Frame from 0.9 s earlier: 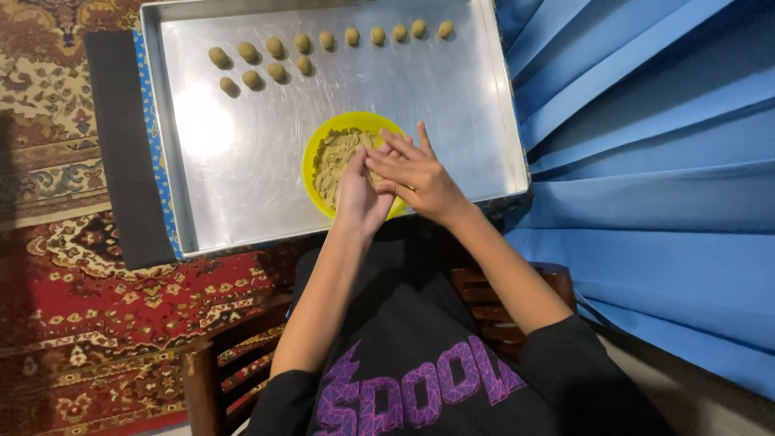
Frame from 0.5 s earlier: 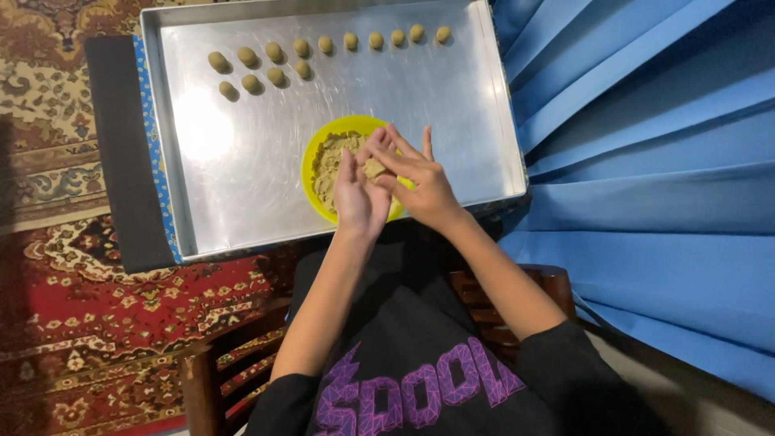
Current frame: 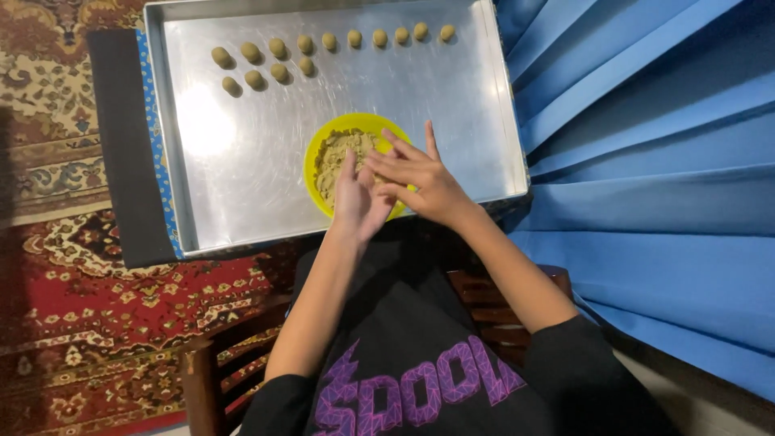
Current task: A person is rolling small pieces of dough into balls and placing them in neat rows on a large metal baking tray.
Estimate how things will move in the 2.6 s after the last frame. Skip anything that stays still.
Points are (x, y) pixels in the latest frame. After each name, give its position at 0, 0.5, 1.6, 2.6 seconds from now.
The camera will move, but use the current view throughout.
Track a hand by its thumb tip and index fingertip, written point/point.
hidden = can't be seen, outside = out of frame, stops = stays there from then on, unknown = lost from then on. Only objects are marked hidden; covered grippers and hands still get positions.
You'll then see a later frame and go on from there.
small piece of tan dough: (370, 172) (361, 177) (373, 187) (370, 189)
left hand: (346, 151)/(393, 148) (329, 150)/(367, 131) (351, 153)/(389, 136) (349, 158)/(388, 138)
right hand: (374, 188)/(364, 163) (386, 189)/(378, 152) (380, 197)/(372, 156) (383, 202)/(371, 170)

